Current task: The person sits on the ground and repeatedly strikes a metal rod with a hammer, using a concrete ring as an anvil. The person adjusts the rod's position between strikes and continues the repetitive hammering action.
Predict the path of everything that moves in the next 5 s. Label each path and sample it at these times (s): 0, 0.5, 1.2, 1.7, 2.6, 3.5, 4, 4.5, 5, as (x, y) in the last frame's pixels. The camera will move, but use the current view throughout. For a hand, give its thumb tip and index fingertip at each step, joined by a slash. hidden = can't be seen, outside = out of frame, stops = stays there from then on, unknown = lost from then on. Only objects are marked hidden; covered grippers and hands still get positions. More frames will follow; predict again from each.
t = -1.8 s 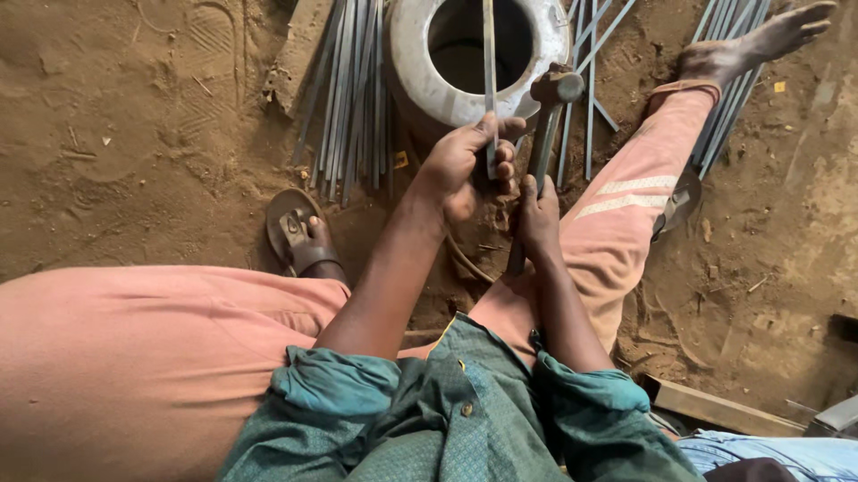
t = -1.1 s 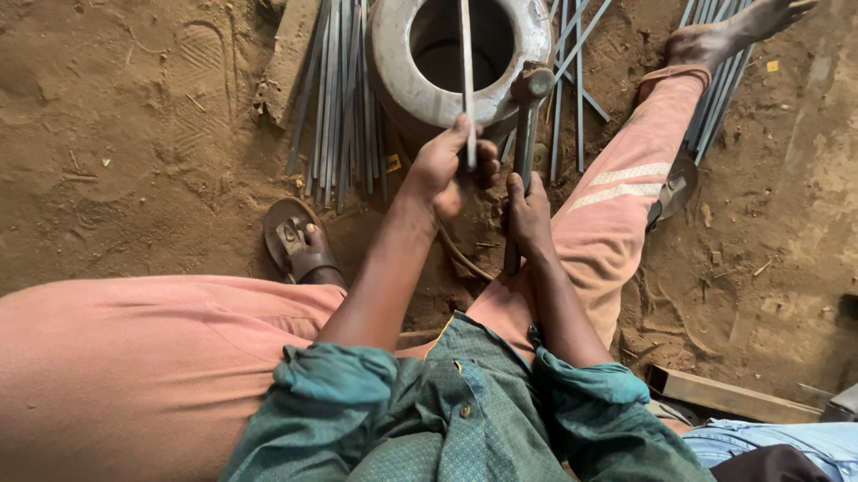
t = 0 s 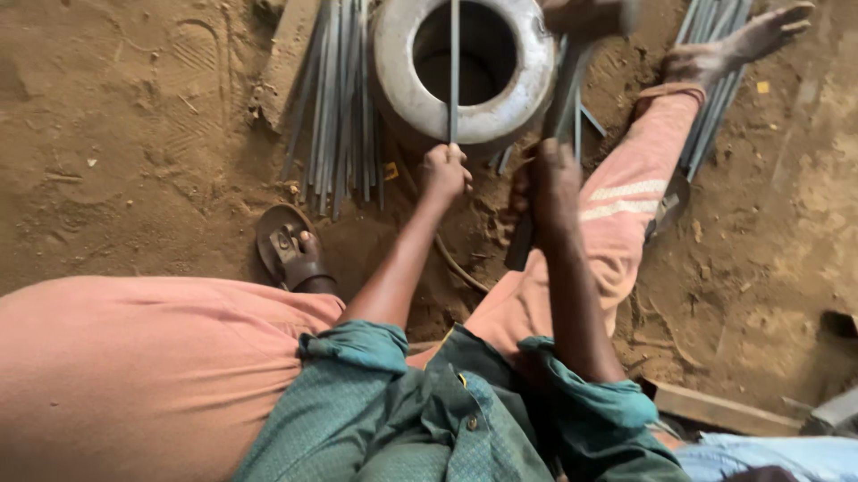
square metal rod: (454, 64) (456, 64) (468, 75) (497, 79) (501, 86) (480, 91) (450, 89) (455, 74) (453, 71)
hammer: (559, 114) (538, 75) (518, 168) (517, 191) (515, 193) (516, 168) (518, 164) (568, 51) (544, 126)
left hand: (460, 131)/(468, 150) (460, 131)/(467, 153) (472, 135)/(478, 157) (513, 112)/(521, 128) (469, 87)/(515, 135) (491, 145)/(491, 156) (441, 181)/(427, 191) (449, 150)/(441, 160) (452, 150)/(447, 162)
right hand: (554, 135)/(535, 154) (527, 98)/(524, 108) (507, 191)/(509, 201) (504, 193)/(505, 201) (504, 193)/(504, 196) (503, 191)/(501, 196) (506, 194)/(511, 189) (553, 72)/(549, 62) (537, 154)/(536, 160)

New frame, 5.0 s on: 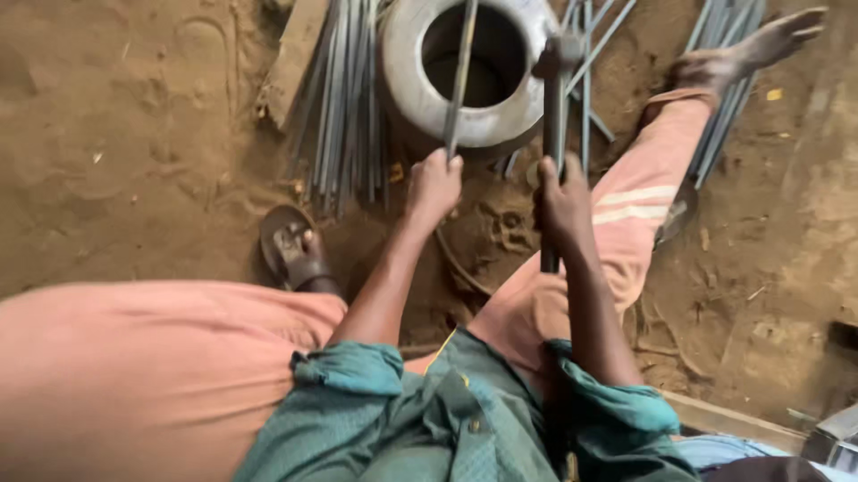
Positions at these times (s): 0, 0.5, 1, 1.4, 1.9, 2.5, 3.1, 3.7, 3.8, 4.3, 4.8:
square metal rod: (463, 74) (477, 93) (489, 90) (506, 82) (497, 77) (485, 85) (491, 96) (484, 105) (475, 99) (438, 76) (455, 79)
hammer: (554, 131) (551, 185) (546, 170) (545, 181) (551, 172) (560, 170) (618, 204) (590, 205) (592, 191) (546, 198) (527, 181)
left hand: (459, 154)/(454, 165) (472, 135)/(491, 147) (492, 117)/(509, 134) (490, 87)/(531, 117) (497, 99)/(515, 122) (489, 117)/(497, 137) (526, 144)/(522, 154) (381, 78)/(370, 56) (378, 98)/(366, 104) (447, 161)/(437, 170) (467, 149)/(470, 154)
right hand: (546, 159)/(545, 165) (541, 193)/(537, 204) (525, 198)/(527, 198) (530, 194)/(530, 201) (524, 199)/(534, 199) (534, 204)/(540, 199) (589, 227)/(581, 223) (576, 205)/(557, 221) (572, 200)/(567, 189) (528, 205)/(529, 200) (512, 211)/(515, 208)

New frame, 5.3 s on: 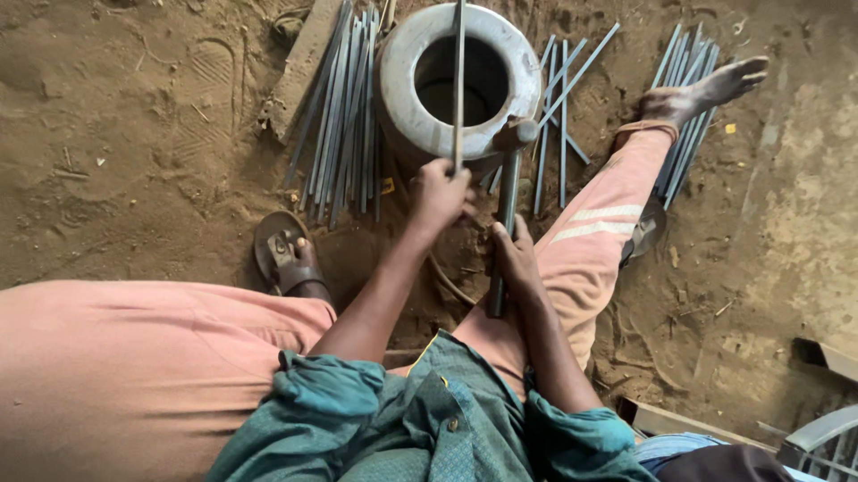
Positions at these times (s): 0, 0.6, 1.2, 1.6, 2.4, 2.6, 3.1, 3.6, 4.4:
square metal rod: (459, 91) (454, 88) (451, 92) (453, 97) (466, 91) (474, 93) (475, 93) (484, 88) (485, 89)
hammer: (508, 198) (562, 66) (545, 58) (511, 105) (497, 194) stops
left hand: (466, 173)/(462, 170) (450, 157)/(442, 175) (447, 159)/(443, 175) (450, 159)/(452, 180) (470, 126)/(485, 131) (481, 121)/(498, 127) (476, 114)/(497, 123) (484, 102)/(501, 119) (479, 108)/(501, 105)
right hand: (496, 224)/(497, 223) (533, 117)/(529, 110) (527, 108)/(522, 117) (504, 146)/(506, 162) (485, 215)/(485, 223) stops

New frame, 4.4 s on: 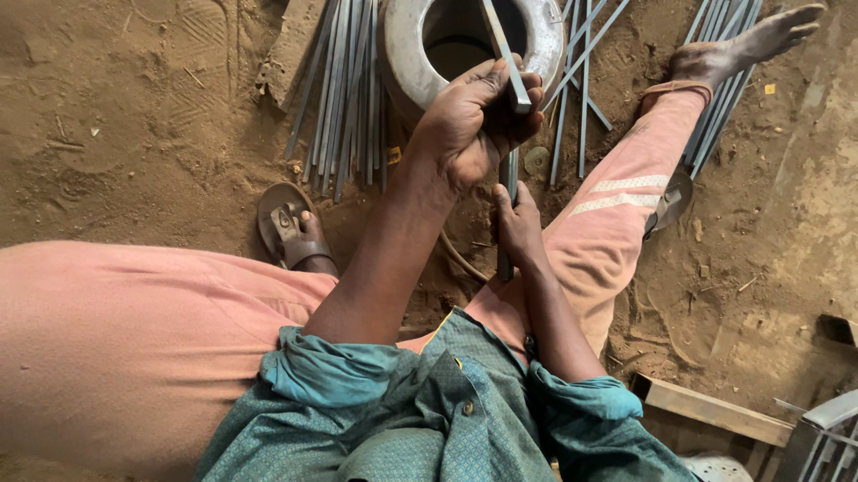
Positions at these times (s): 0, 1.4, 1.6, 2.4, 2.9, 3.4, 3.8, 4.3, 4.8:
square metal rod: (501, 43) (500, 43) (502, 43) (505, 46) (504, 43) (503, 42) (504, 45) (485, 49) (458, 69)
hammer: (511, 167) (511, 164) (511, 164) (510, 167) (509, 165) (508, 165) (509, 166) (508, 162) (583, 162)
left hand: (495, 66)/(519, 62) (498, 59)/(524, 61) (496, 57)/(519, 59) (504, 56)/(520, 77) (502, 56)/(519, 76) (498, 59)/(512, 77) (499, 54)/(521, 73) (485, 72)/(501, 78) (487, 176)/(499, 172)
right hand: (498, 186)/(499, 194) (498, 185)/(499, 195) (497, 186)/(498, 195) (497, 186)/(500, 196) (496, 185)/(499, 197) (495, 185)/(499, 197) (497, 185)/(499, 197) (496, 185)/(498, 197) (565, 186)/(545, 190)

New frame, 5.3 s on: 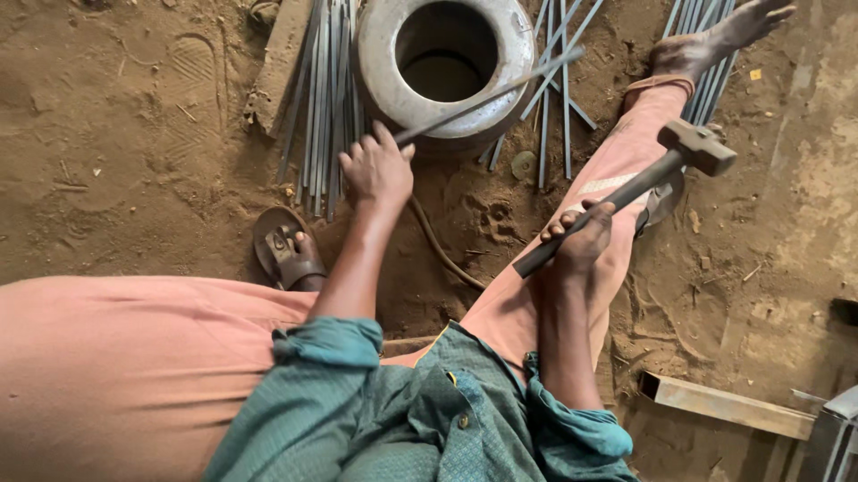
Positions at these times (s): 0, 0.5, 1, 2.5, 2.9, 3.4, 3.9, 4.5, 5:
square metal rod: (485, 99) (445, 92) (451, 60) (465, 70) (467, 71) (436, 82) (421, 66) stops
hammer: (630, 190) (538, 160) (508, 160) (510, 177) (509, 179) (509, 159) stops
left hand: (410, 147)/(377, 122) (470, 155)/(474, 172) (451, 81)/(472, 88) (461, 93)/(489, 93) (468, 87)/(491, 95) (443, 133)/(427, 140) (418, 261)/(531, 177) (485, 205)/(577, 92) (507, 195)/(603, 86)
right hand: (616, 206)/(586, 207) (524, 190)/(516, 197) (498, 189)/(500, 197) stops

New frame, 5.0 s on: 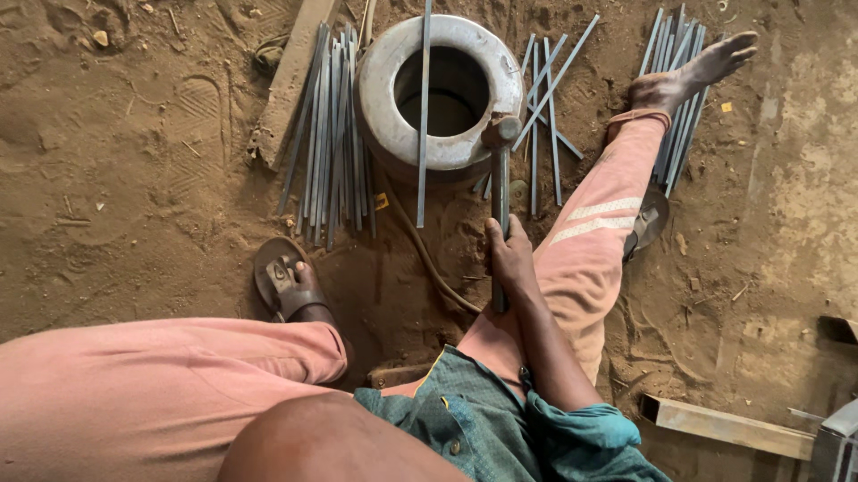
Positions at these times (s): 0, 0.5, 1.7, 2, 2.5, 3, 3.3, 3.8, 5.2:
square metal rod: (424, 110) (424, 110) (430, 105) (445, 92) (453, 96) (453, 98) (455, 102) (442, 115) (454, 112)
left hand: (503, 227)/(582, 132) (488, 239)/(567, 165) (446, 175)/(443, 165) (460, 131)/(466, 148) (453, 125)/(473, 143) (459, 127)/(475, 141) (473, 142)/(478, 150) (453, 195)/(446, 198) (442, 162)/(466, 178)

